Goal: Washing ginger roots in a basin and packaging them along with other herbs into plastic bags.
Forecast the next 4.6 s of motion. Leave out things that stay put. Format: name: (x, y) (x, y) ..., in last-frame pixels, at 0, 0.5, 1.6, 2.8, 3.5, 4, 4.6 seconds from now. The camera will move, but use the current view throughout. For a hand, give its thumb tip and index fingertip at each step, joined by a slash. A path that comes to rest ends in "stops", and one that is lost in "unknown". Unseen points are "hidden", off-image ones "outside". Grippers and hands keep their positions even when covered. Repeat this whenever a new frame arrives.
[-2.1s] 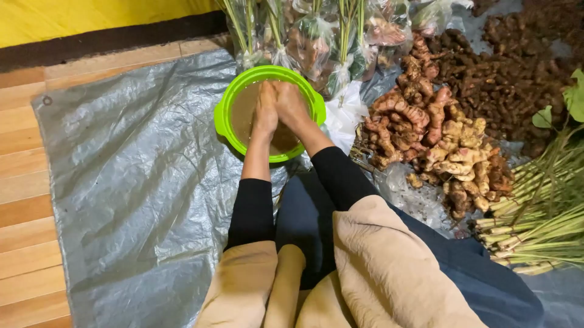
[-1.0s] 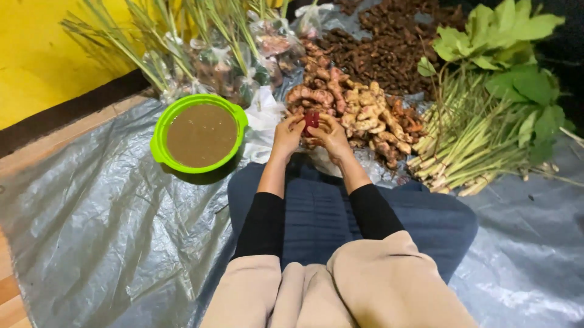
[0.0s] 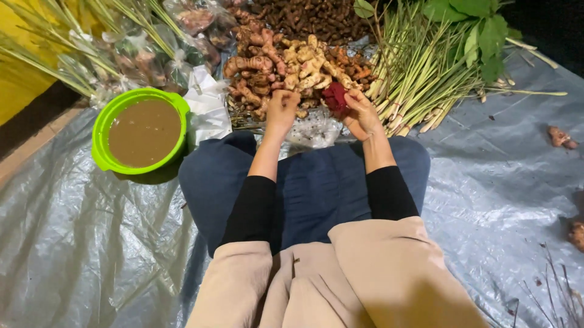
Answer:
crumpled dirty plastic sheet: (314, 131) (312, 132) (298, 135) (306, 109) (319, 119) (306, 131) (309, 141)
small ginger chunk: (301, 113) (301, 113) (301, 113) hidden hidden (264, 91) (293, 74)
left hand: (297, 95)/(294, 97) (290, 134)/(285, 125) (282, 121)/(268, 120) (282, 99)/(279, 94) (301, 129)/(299, 123) (277, 97)/(267, 97) (302, 75)/(294, 74)
right hand: (344, 92)/(347, 93) (353, 100)/(355, 100) (307, 139)/(316, 135) (332, 96)/(329, 89) (348, 106)/(344, 97) (318, 140)/(317, 134) (302, 171)/(302, 146)

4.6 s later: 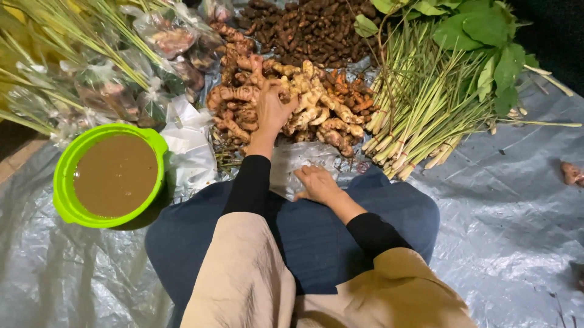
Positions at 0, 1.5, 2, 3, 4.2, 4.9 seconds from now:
crumpled dirty plastic sheet: (303, 162) (300, 163) (303, 163) (303, 162) (305, 159) (282, 162)
left hand: (296, 100)/(286, 99) (281, 124)/(284, 120) (291, 170)/(294, 145) (283, 183)/(285, 150) (299, 173)/(295, 170) (226, 140)/(215, 139)
right hand: (297, 200)/(296, 173) (316, 163)/(311, 145) (316, 169)/(316, 146) (323, 170)/(322, 165) (321, 169)/(320, 161) (315, 150)/(314, 141)

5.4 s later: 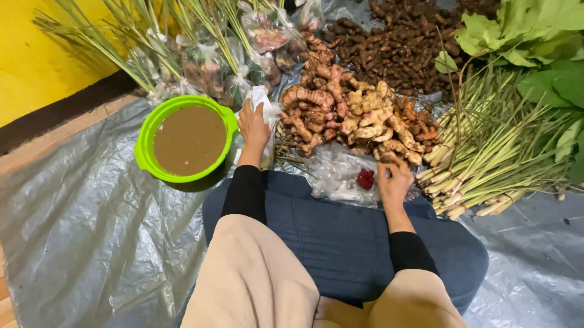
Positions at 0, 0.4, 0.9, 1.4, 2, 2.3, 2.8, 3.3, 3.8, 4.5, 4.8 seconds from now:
clear plastic bag: (264, 109) (271, 107) (292, 116) (321, 165) (375, 207) (407, 225) (433, 272) (363, 270) (382, 255) (397, 213) (385, 213)
left hand: (267, 126)/(262, 104) (266, 120)/(265, 120) (276, 113)/(275, 111) (283, 125)/(286, 140) (325, 152)/(342, 162) (361, 186)/(368, 179) (369, 212)/(378, 210) (334, 186)/(321, 171) (363, 201)/(331, 161) (359, 194)/(369, 175) (347, 194)/(355, 182)
right hand: (379, 162)/(382, 167) (376, 164)/(379, 157) (336, 150)/(341, 134) (338, 138)/(336, 136) (388, 149)/(381, 143) (402, 151)/(400, 149) (457, 163)/(432, 149) (405, 174)/(424, 160) (348, 215)/(358, 202) (395, 184)/(398, 174) (366, 194)/(384, 176)

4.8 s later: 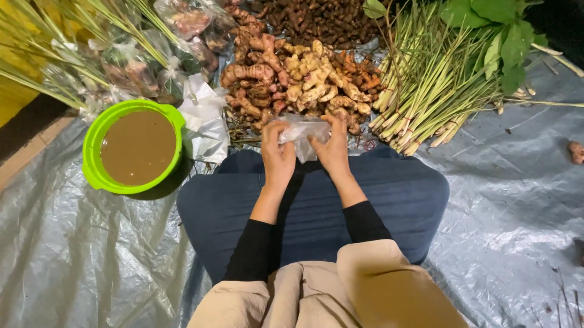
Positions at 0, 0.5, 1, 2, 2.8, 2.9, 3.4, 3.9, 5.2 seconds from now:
clear plastic bag: (304, 136) (296, 145) (292, 136) (292, 131) (292, 130) (287, 134) stops
long pink galangal root: (271, 58) (271, 58) (271, 58) (271, 58) (271, 58) (271, 58) (262, 51) (270, 38) (291, 143)
left hand: (287, 140)/(290, 126) (262, 139)/(268, 135) (272, 136)/(259, 129) (279, 135)/(267, 126) (283, 142)/(276, 132) (280, 138)/(277, 133) (279, 139)/(281, 128) (277, 136)/(280, 130) (274, 139)/(269, 119)
right hand: (310, 139)/(323, 117) (330, 139)/(330, 125) (324, 127)/(327, 108) (321, 131)/(312, 116) (298, 144)/(293, 138) (284, 125)/(284, 122) (267, 59)/(274, 57) (272, 56)/(276, 40) (296, 152)/(292, 140)

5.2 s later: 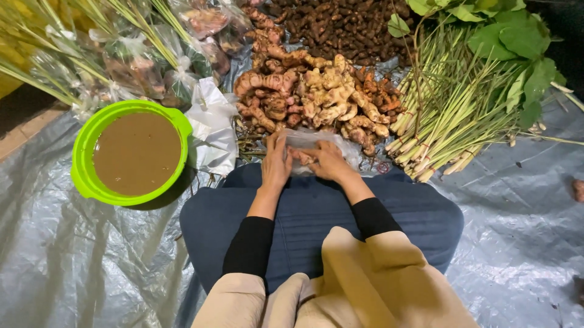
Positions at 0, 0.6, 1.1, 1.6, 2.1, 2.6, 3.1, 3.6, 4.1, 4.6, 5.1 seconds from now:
pale yellow ginger root: (370, 125) (370, 125) hidden hidden hidden hidden (311, 153) (303, 153) (306, 151) (297, 149) (306, 146)
right hand: (309, 166)/(304, 153) (351, 133)/(353, 131) (361, 111)/(366, 95) (340, 88)/(354, 82) (331, 121)/(338, 103) (337, 134)/(342, 130) (329, 145)/(330, 142) (319, 145)/(330, 134) (314, 157)/(330, 129) (310, 153)/(310, 143) (379, 110)/(380, 108)

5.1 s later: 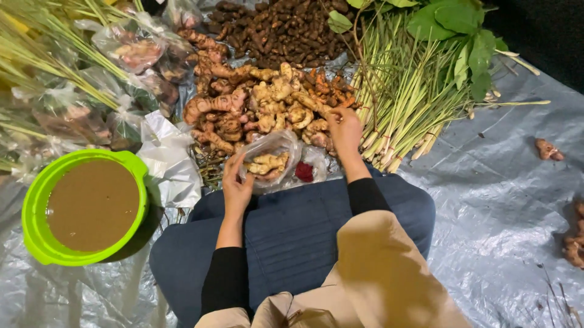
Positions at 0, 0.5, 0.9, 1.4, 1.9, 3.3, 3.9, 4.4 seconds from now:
small dark red cloth: (304, 171) (304, 171) (304, 171) (304, 171) (304, 171) (301, 171) (303, 161) (307, 159)
orange turmeric piece: hidden (339, 100) (332, 109) (266, 152) (265, 151) stops
orange turmeric piece: hidden hidden hidden hidden (351, 108) (264, 152) stops
left hand: (249, 174)/(245, 153) (248, 174)/(243, 151) (251, 177)/(242, 152) (250, 177)/(242, 151) (250, 177)/(242, 152) (248, 176)/(242, 149) (248, 176)/(240, 152) (244, 181)/(230, 160)
right hand: (329, 116)/(330, 113) (336, 109)/(338, 99) (318, 113)/(321, 104) (269, 148)/(272, 144) (343, 113)/(348, 111) (294, 180)/(298, 168) (298, 157)/(303, 152) (309, 156)/(308, 150)

